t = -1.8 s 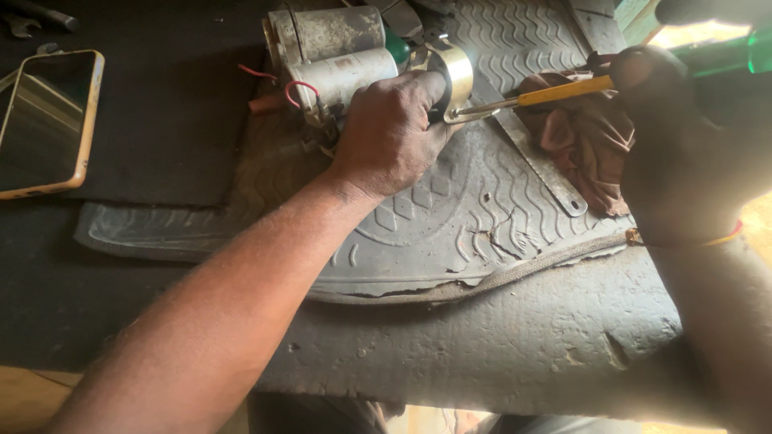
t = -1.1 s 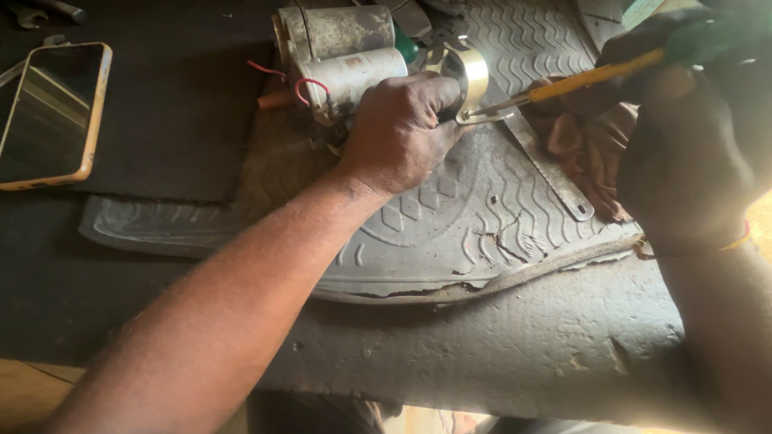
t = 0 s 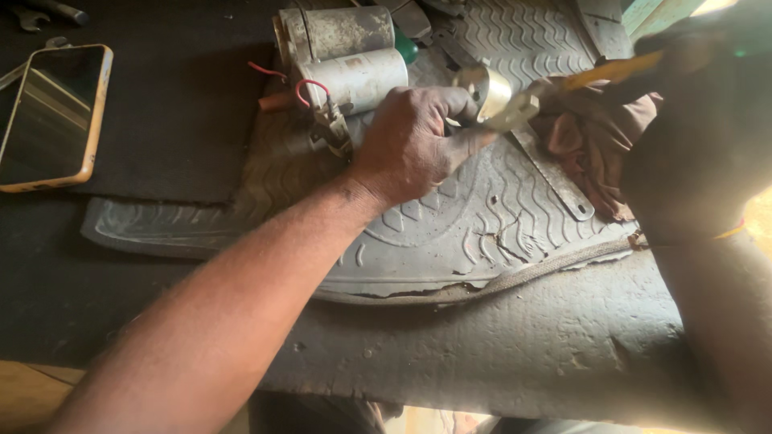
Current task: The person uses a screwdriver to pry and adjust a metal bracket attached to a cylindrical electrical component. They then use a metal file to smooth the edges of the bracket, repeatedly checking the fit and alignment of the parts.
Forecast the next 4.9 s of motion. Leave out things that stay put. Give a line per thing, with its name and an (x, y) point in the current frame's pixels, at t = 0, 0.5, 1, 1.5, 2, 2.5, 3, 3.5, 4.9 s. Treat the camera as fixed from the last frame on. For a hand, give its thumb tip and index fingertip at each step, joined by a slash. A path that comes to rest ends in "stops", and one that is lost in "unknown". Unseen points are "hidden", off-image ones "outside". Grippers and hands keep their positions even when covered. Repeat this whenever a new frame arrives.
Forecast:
brass ring clamp bracket: (492, 96) (450, 85) (464, 77) (464, 105) (469, 109) (471, 125) (470, 130) (469, 132) (461, 124)
green-handled screwdriver with yellow shaft: (645, 61) (621, 88) (612, 79) (617, 76) (626, 78) (642, 76) (632, 78) (619, 75) (592, 91)
left hand: (490, 135)/(475, 135) (436, 81)/(451, 89) (431, 84)/(454, 87) (463, 98)/(469, 109) (451, 100)/(459, 109) (455, 113)/(466, 121) (449, 118)/(466, 122) (441, 125)/(461, 124) (462, 128)/(458, 120)
right hand: (637, 74)/(649, 52) (598, 82)/(617, 60) (624, 83)/(657, 56) (643, 88)/(665, 61) (628, 70)/(665, 52) (682, 66)/(691, 62) (669, 63)/(664, 61) (612, 63)/(632, 58) (652, 83)/(675, 70)

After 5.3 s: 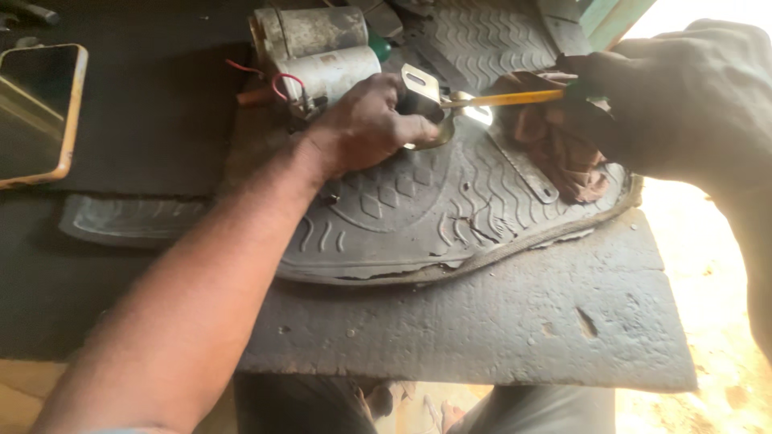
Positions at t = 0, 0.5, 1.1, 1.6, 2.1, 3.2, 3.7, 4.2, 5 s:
brass ring clamp bracket: (438, 115) (432, 114) (430, 117) (433, 116) (433, 102) (458, 110) (434, 109) (463, 119) (439, 114)
green-handled screwdriver with yellow shaft: (557, 94) (533, 89) (532, 110) (548, 113) (588, 108) (498, 66) (497, 74) stops
left hand: (437, 130)/(435, 131) (428, 66)/(422, 92) (421, 68)/(438, 72) (423, 70)/(440, 81) (424, 39)/(430, 80) (418, 81)/(453, 75) (401, 81)/(432, 72) (429, 87)/(464, 78) (414, 89)/(435, 71)
right hand: (564, 110)/(583, 91) (546, 104)/(560, 106) (515, 128)/(514, 93) (534, 127)/(520, 93) (600, 137)/(599, 139) (486, 82)/(469, 81) (482, 95)/(467, 86) (483, 93)/(467, 78) (476, 105)/(465, 94)

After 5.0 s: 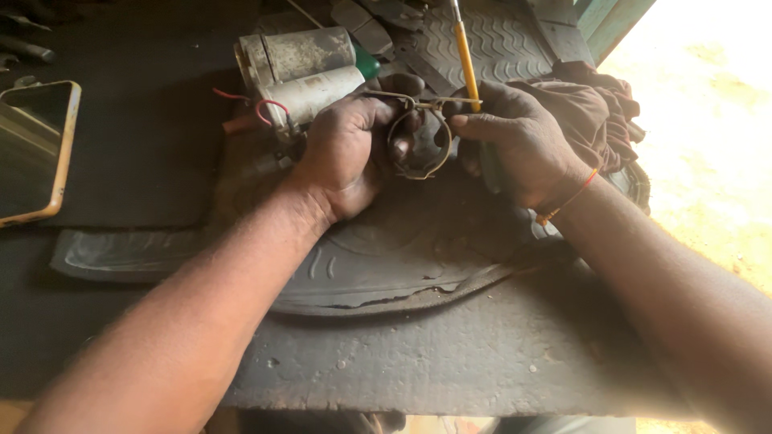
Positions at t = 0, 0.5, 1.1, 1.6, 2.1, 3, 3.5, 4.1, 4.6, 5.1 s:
brass ring clamp bracket: (420, 130) (416, 132) (388, 94) (369, 72) (373, 72) (382, 71) (381, 73) (381, 80) (389, 102) (417, 119)
green-handled screwdriver with yellow shaft: (473, 92) (471, 91) (488, 82) (427, 168) (428, 168) (422, 169) (420, 165) (449, 168) (482, 125) (492, 112)
left hand: (392, 107)/(412, 88) (386, 107)/(406, 98) (337, 36)/(357, 60) (299, 14)/(337, 39) (321, 31)/(345, 48) (341, 59)/(353, 57) (338, 60)/(348, 63) (361, 58)/(354, 52) (363, 60)/(357, 57) (383, 83)/(394, 80)
right hand: (456, 119)/(446, 108) (456, 119)/(441, 106) (475, 105)/(461, 72) (420, 182)/(404, 175) (424, 185)/(400, 171) (419, 183)/(405, 169) (418, 182)/(405, 165) (430, 198)/(421, 177) (479, 148)/(487, 127) (452, 150)/(457, 133)

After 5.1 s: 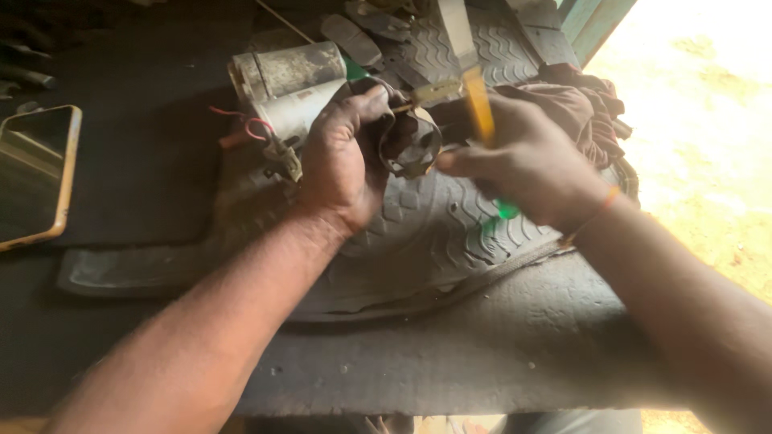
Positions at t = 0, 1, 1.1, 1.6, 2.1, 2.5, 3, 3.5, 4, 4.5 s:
brass ring clamp bracket: (410, 130) (433, 133) (434, 129) (399, 105) (405, 108) (417, 103) (413, 118) (441, 135) (426, 131) (426, 132)
green-handled screwdriver with yellow shaft: (484, 121) (495, 97) (495, 96) (465, 96) (452, 106) (469, 83) (520, 64) (574, 35) (552, 44) (543, 46)
left hand: (375, 97)/(386, 93) (412, 130)/(429, 136) (410, 126)/(424, 126) (365, 99)/(381, 100) (373, 99)/(393, 104) (408, 116)/(418, 113) (383, 104)/(409, 107) (422, 136)/(436, 139) (404, 131)/(409, 120) (402, 131)/(400, 123)
right hand: (446, 160)/(450, 142) (452, 127)/(449, 104) (453, 125)/(451, 99) (460, 123)/(445, 91) (463, 132)/(444, 113) (481, 104)/(458, 70) (509, 61)/(499, 30) (603, 28)/(589, 34) (539, 37)/(556, 12) (519, 66)/(554, 24)

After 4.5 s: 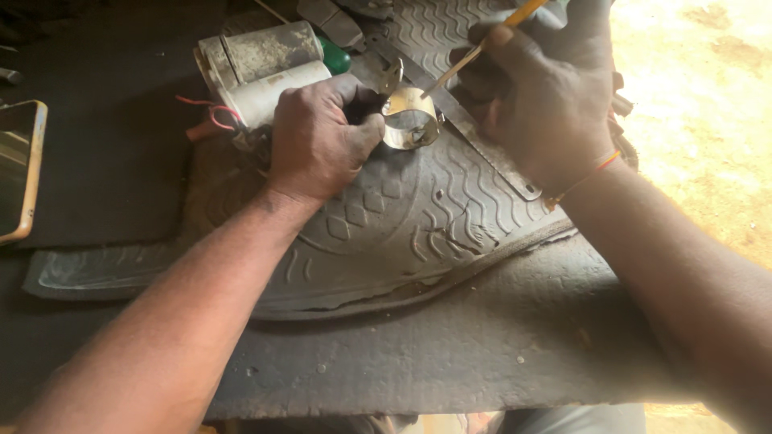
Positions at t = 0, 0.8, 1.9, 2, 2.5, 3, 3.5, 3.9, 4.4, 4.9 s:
brass ring clamp bracket: (405, 113) (426, 143) (425, 143) (425, 143) (426, 141) (423, 142) (427, 134) (428, 135) stops
green-handled screwdriver with yellow shaft: (525, 12) (508, 19) (497, 18) (496, 18) (513, 22) (503, 28) (500, 31) (521, 17) (526, 18) (516, 21)
left hand: (380, 114)/(378, 105) (398, 132)/(397, 124) (400, 133)/(402, 125) (399, 132)/(403, 124) (398, 132)/(403, 122) (400, 132)/(399, 125) (394, 146)/(416, 115) (395, 133)/(409, 115) (396, 139)/(413, 109) (395, 139)/(415, 110)
right hand: (500, 36)/outside (484, 46)/(490, 17) (483, 57)/(478, 51) (492, 59)/(480, 43) (476, 51)/(495, 60) (465, 58)/(479, 60) (469, 45)/(478, 45) (477, 37)/(485, 38) (477, 36)/(490, 36) (478, 42)/(480, 58)

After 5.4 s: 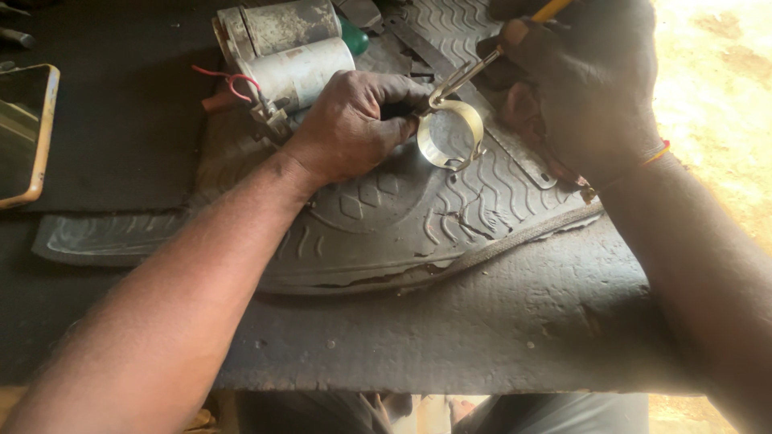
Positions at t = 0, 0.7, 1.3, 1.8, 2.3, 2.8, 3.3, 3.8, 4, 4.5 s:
brass ring clamp bracket: (448, 128) (446, 128) (446, 129) (447, 128) (448, 127) (449, 128) (446, 128) (436, 128) (429, 107) (413, 106)
green-handled screwdriver with yellow shaft: (552, 8) (534, 10) (529, 21) (515, 30) (514, 28) (512, 30) (535, 26) (479, 57) (500, 55) (483, 63)
left hand: (415, 124)/(439, 97) (414, 124)/(442, 99) (419, 124)/(442, 98) (419, 125)/(444, 98) (418, 123)/(442, 97) (418, 123)/(442, 98) (419, 122)/(440, 100) (405, 118)/(420, 95) (419, 117)/(427, 81) (392, 69)/(407, 86)
right hand: (517, 35)/(506, 29) (521, 30)/(505, 18) (525, 21)/(523, 33) (519, 34)/(514, 17) (536, 19)/(525, 20) (532, 8)/(523, 31) outside/(554, 3) (461, 62)/(467, 77) (479, 70)/(467, 60) (460, 81)/(456, 62)

